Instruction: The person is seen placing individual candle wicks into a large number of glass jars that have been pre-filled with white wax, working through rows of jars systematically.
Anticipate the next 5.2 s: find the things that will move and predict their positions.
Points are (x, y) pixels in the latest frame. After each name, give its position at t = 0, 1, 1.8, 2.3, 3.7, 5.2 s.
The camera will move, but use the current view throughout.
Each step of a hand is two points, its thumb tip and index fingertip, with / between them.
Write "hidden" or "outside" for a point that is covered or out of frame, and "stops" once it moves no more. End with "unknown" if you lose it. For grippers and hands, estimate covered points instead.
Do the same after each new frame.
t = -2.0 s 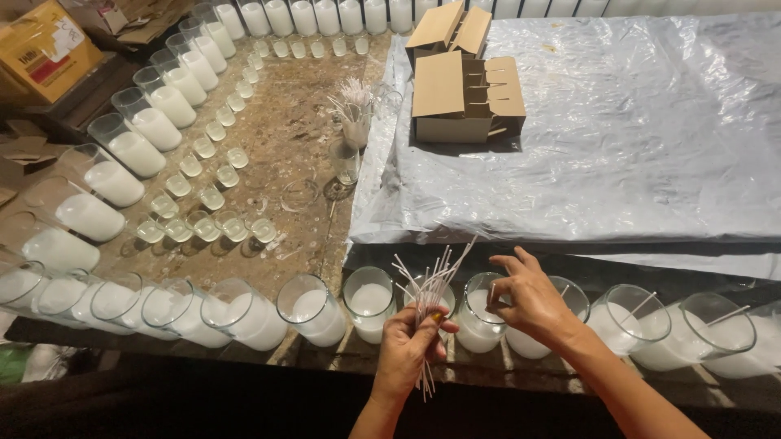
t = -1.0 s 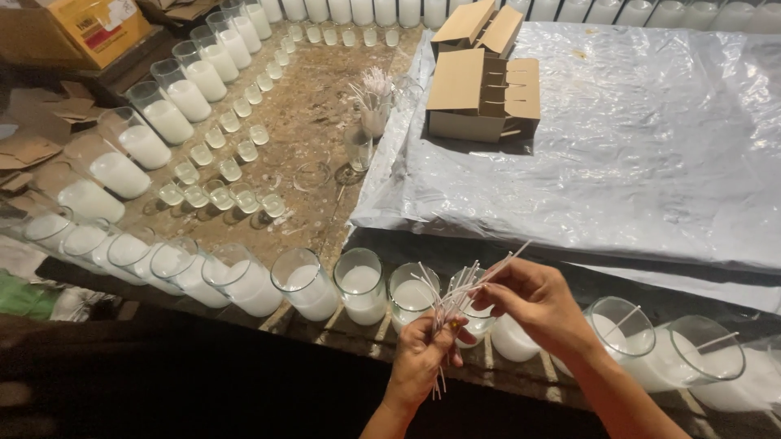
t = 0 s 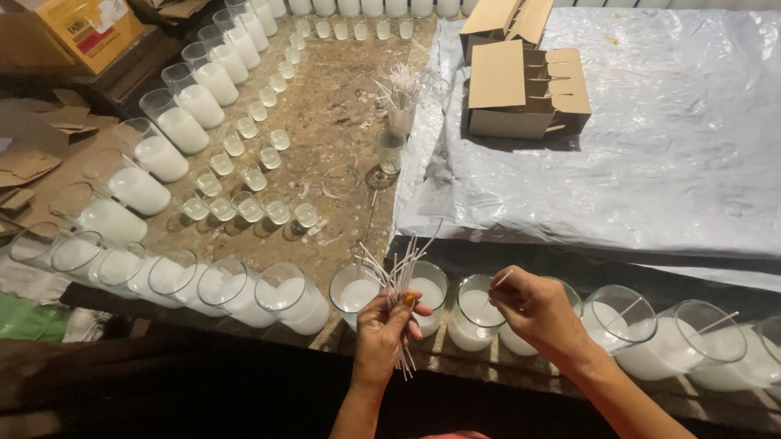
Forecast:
bundle of white wicks: (398, 296) (424, 297) (400, 293) (365, 298) (342, 286) (331, 283)
single white wick: (498, 285) (491, 295) (488, 298) stops
single white wick: hidden hidden (459, 248) (472, 252) (441, 262) (445, 268)
left hand: (410, 299)/(419, 296) (442, 301)/(451, 305) (416, 300)/(429, 304) (377, 304)/(387, 304) (353, 291)/(366, 290) (355, 283)/(359, 294)
right hand: (492, 301)/(497, 298) (487, 312)/(479, 291) (434, 274)/(431, 276) (462, 264)/(463, 258) (425, 276)/(428, 276) (431, 281)/(433, 279)

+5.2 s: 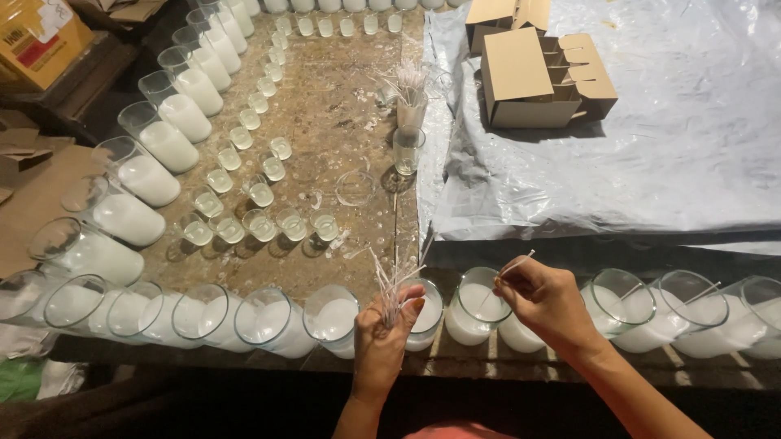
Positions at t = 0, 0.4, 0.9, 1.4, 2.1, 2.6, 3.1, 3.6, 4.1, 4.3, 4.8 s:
bundle of white wicks: (392, 305) (392, 305) (390, 305) (412, 318) (427, 337) (345, 326) (327, 307) (327, 306) (356, 297) (373, 285) (298, 306)
single white wick: (508, 273) (505, 274) (490, 289) (482, 291) stops
single white wick: hidden hidden hidden hidden (510, 254) (467, 270) (429, 290) (424, 291) (424, 287) (407, 289) (424, 272)
left hand: (420, 301)/(424, 313) (421, 301)/(428, 308) (421, 300)/(425, 294) (427, 326)/(440, 322) (448, 340)/(456, 342) (366, 321)/(378, 320) (345, 306)/(359, 301) (345, 308)/(359, 301) (388, 302)/(393, 301) (400, 289)/(399, 286) (329, 284)/(328, 283)
right hand: (494, 288)/(497, 286) (493, 288)/(497, 286) (482, 304)/(485, 305) (484, 300)/(477, 269) (490, 284)/(487, 281) (468, 295)/(455, 283) (427, 296)/(424, 300) (418, 302)/(419, 305) (418, 303)/(416, 306) (415, 298)/(418, 307) (424, 277)/(416, 260)

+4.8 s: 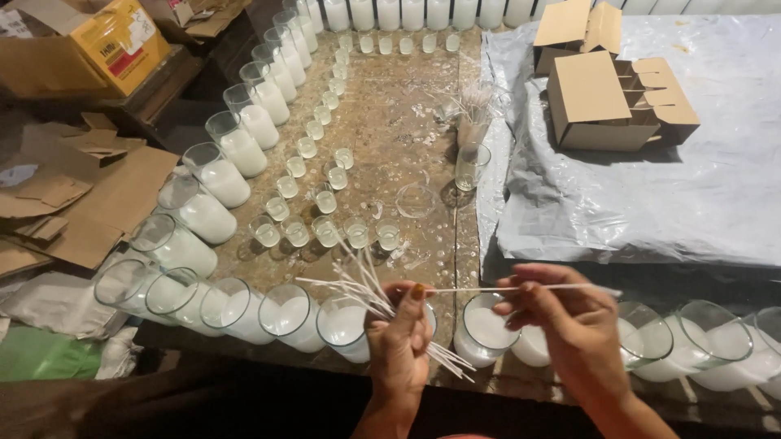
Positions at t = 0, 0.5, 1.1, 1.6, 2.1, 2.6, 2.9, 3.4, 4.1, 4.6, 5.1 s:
bundle of white wicks: (388, 312) (366, 318) (361, 323) (359, 321) (376, 315) (407, 318) (410, 318) (409, 336) (357, 351) (328, 344) (321, 310)
single white wick: (519, 289) (509, 311) (505, 313) (503, 312) (494, 315) stops
single white wick: hidden hidden hidden hidden hidden (425, 286) (430, 287) (451, 285) (442, 288) (399, 282) (427, 263)
left hand: (418, 293)/(416, 292) (400, 300)/(401, 292) (394, 305)/(394, 298) (393, 306)/(394, 297) (405, 311)/(413, 302) (421, 339)/(422, 352) (423, 337)/(441, 350) (434, 331)/(443, 329) (390, 345)/(403, 359) (355, 339)/(365, 365) (358, 319)/(365, 301)
right hand: (521, 294)/(510, 277) (504, 313)/(508, 315) (503, 313)/(505, 315) (496, 314)/(502, 317) (490, 332)/(489, 324) (419, 307)/(424, 311) (416, 306)/(424, 315) (460, 287)/(456, 282) (443, 284)/(438, 281) (429, 275)/(413, 265) (415, 276)/(415, 273)

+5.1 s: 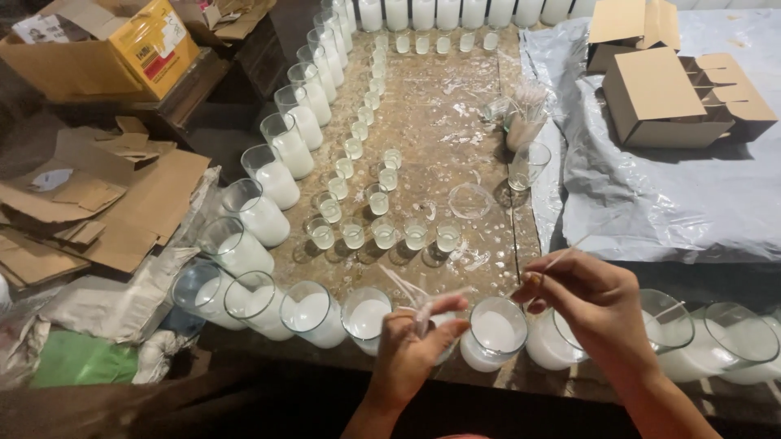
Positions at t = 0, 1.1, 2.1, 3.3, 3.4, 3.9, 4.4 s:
bundle of white wicks: (422, 317) (400, 307) (415, 315) (386, 306) (387, 307) (354, 297) (352, 298)
single white wick: (543, 268) (512, 317) (503, 315) hidden hidden hidden hidden
single white wick: hidden hidden hidden (433, 288) (442, 285) (450, 320) (452, 313)
left hand: (464, 326)/(466, 307) (435, 306)/(440, 296) (452, 329)/(458, 315) (405, 314)/(403, 325) (404, 318)/(406, 326) (371, 303)/(377, 314) (370, 304)/(376, 314)
right hand: (531, 282)/(528, 279) (509, 325)/(514, 324) (499, 336)/(492, 316) (431, 291)/(430, 292) (431, 297)/(431, 296) (462, 323)/(460, 320) (454, 320)/(454, 323)

